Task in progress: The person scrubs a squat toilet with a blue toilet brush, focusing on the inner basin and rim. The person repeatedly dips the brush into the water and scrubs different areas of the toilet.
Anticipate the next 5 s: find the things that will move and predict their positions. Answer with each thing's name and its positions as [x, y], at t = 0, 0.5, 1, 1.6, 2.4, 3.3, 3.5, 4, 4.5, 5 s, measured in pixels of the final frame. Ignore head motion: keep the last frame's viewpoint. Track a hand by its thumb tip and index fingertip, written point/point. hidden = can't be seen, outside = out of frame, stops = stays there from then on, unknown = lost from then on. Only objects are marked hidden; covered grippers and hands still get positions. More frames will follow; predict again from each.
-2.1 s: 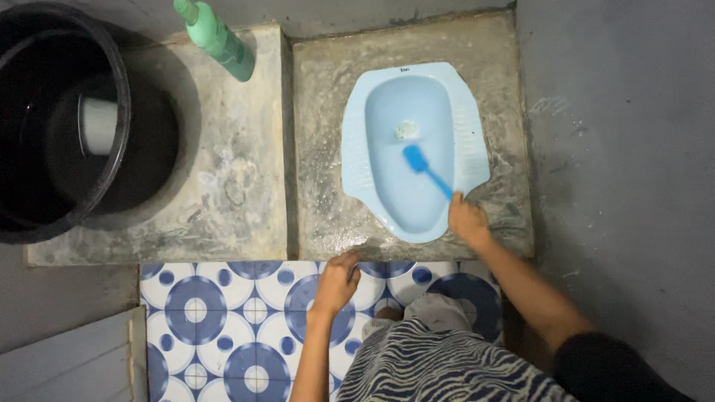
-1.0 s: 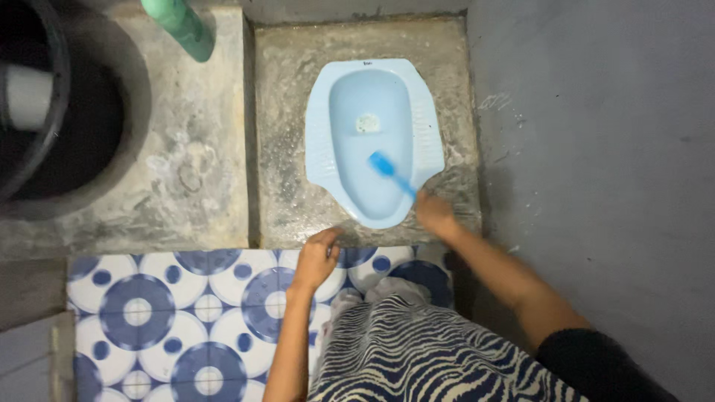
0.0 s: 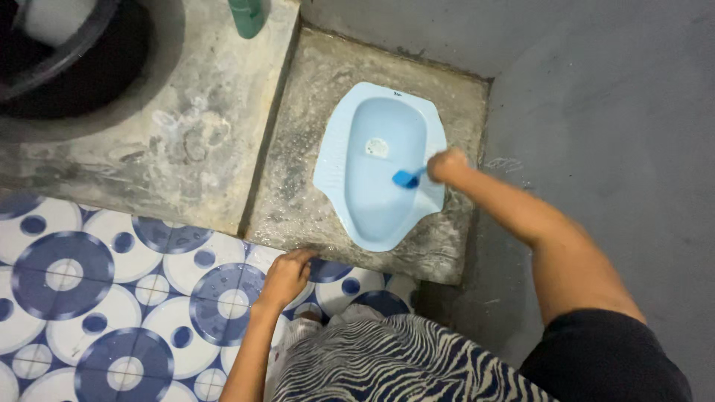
blue toilet brush: [423, 172] [424, 174] [428, 156] [398, 230] [395, 190] [399, 197] [374, 200] [404, 197] [438, 227] [432, 220]
left hand: [307, 266]/[316, 252] [306, 269]/[315, 253] [314, 266]/[323, 252] [329, 260]/[340, 247] [300, 270]/[310, 256] [311, 280]/[322, 265] [313, 280]/[325, 265] [318, 275]/[331, 261] [342, 258]/[356, 247] [328, 261]/[344, 250]
right hand: [438, 174]/[439, 171] [442, 186]/[443, 182] [437, 172]/[442, 174] [408, 247]/[420, 247] [396, 203]/[400, 190] [402, 216]/[403, 201] [385, 218]/[386, 198] [405, 221]/[405, 202] [441, 252]/[449, 234] [430, 244]/[439, 225]

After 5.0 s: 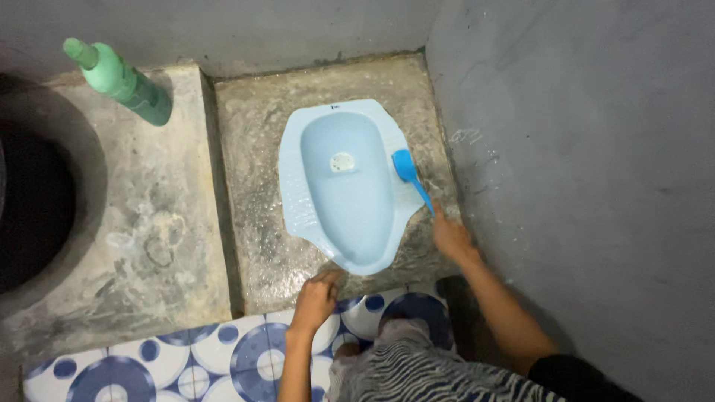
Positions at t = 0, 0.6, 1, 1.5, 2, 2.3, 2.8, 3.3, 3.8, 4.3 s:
blue toilet brush: [423, 194] [382, 168] [378, 121] [360, 154] [350, 125] [348, 131] [349, 130] [356, 138] [351, 165] [347, 211]
left hand: [332, 290]/[343, 273] [292, 314]/[301, 296] [294, 316]/[303, 296] [306, 310]/[313, 292] [302, 272]/[302, 252] [311, 286]/[310, 268] [312, 290]/[314, 273] [308, 297]/[310, 281] [311, 300]/[314, 282] [301, 297]/[304, 283]
right hand: [431, 218]/[433, 195] [392, 177]/[387, 162] [384, 125]/[385, 127] [365, 156]/[370, 158] [360, 125]/[362, 125] [361, 129]/[361, 130] [362, 131]/[363, 130] [366, 135]/[365, 135] [360, 168]/[360, 164] [367, 216]/[361, 204]

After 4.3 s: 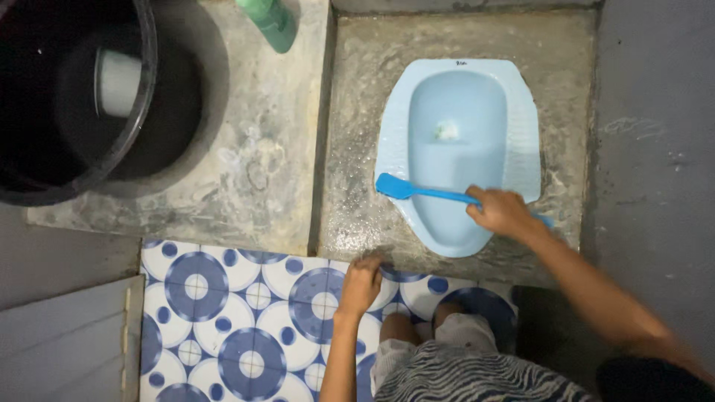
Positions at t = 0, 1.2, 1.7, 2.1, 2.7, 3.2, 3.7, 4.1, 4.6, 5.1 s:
blue toilet brush: [447, 195] [446, 151] [426, 170] [446, 149] [447, 138] [482, 61] [441, 86] [456, 75] [480, 75] [559, 87]
left hand: [377, 271]/[383, 257] [377, 269]/[386, 251] [403, 243]/[399, 219] [408, 218]/[381, 199] [404, 210]/[377, 190] [408, 215]/[381, 191] [417, 211]/[391, 185] [434, 211]/[410, 184] [438, 207]/[417, 179] [441, 208]/[420, 179]
right hand: [470, 208]/[465, 192] [472, 163]/[447, 155] [455, 157]/[430, 151] [475, 151]/[451, 146] [479, 141]/[455, 131] [481, 80]/[471, 62] [465, 99]/[452, 82] [474, 90]/[465, 77] [493, 94]/[491, 77] [566, 99]/[564, 88]

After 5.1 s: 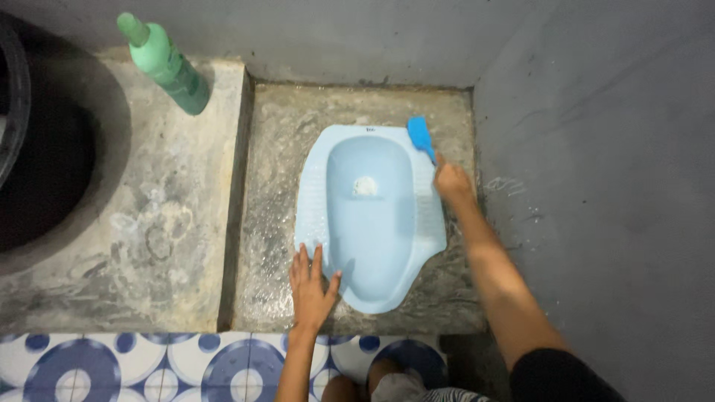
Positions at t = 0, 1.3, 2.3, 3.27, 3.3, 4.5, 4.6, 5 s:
blue toilet brush: [432, 157] [430, 164] [427, 154] [421, 145] [416, 145] [441, 263] [444, 273] [424, 183]
left hand: [339, 272]/[318, 244] [356, 275]/[340, 248] [336, 292]/[327, 263] [341, 280]/[331, 253] [339, 281]/[330, 253] [344, 304]/[348, 278] [339, 306]/[346, 279] [334, 322]/[334, 294]
right hand: [438, 168]/[437, 159] [441, 179]/[437, 163] [435, 162]/[430, 146] [419, 152]/[420, 150] [419, 153]/[419, 152] [451, 280]/[446, 254] [454, 282]/[448, 263] [415, 192]/[414, 191]

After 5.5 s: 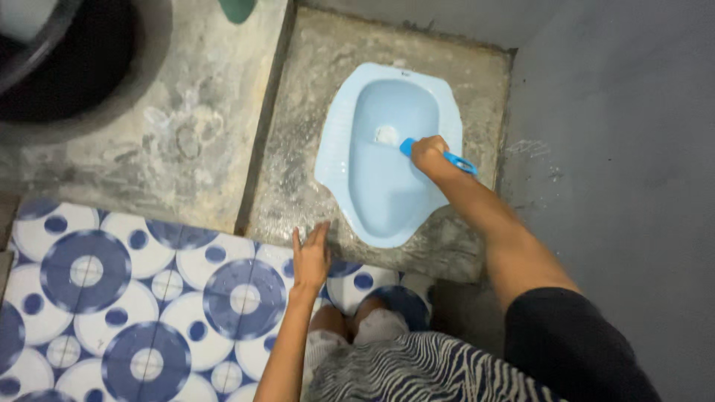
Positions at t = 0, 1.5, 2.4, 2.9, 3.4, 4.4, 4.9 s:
blue toilet brush: [428, 153] [385, 197] [376, 188] [372, 188] [373, 182] [396, 207] [417, 194]
right hand: [422, 155]/[422, 153] [391, 207]/[388, 194] [387, 200]/[387, 188] [378, 201]/[381, 187] [392, 184]/[390, 170] [403, 227]/[404, 208] [425, 196]/[418, 192]

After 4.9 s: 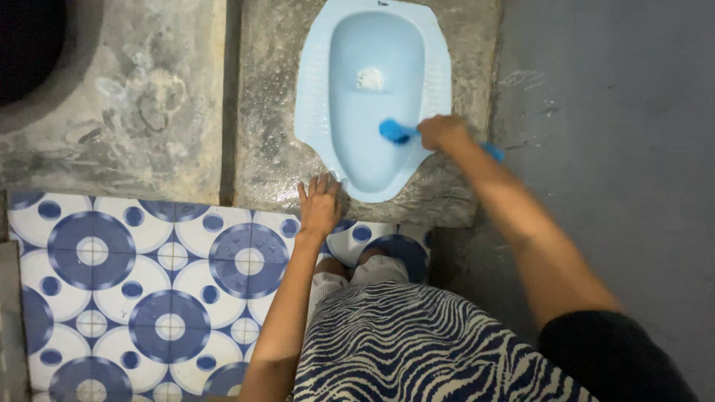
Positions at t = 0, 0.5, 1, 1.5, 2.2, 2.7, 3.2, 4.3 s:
blue toilet brush: [419, 135] [417, 132] [383, 133] [379, 177] [370, 82] [370, 80] [343, 104] [349, 52]
left hand: [338, 204]/[337, 181] [335, 202]/[332, 184] [325, 204]/[321, 186] [322, 202]/[319, 186] [311, 203]/[310, 186] [323, 194]/[324, 175] [314, 186]/[316, 170] [320, 181]/[322, 163]
right hand: [427, 136]/[420, 133] [427, 132]/[426, 130] [390, 151]/[389, 134] [390, 190]/[387, 170] [396, 105]/[375, 84] [397, 96]/[374, 80] [371, 100]/[353, 86] [375, 62]/[365, 40]

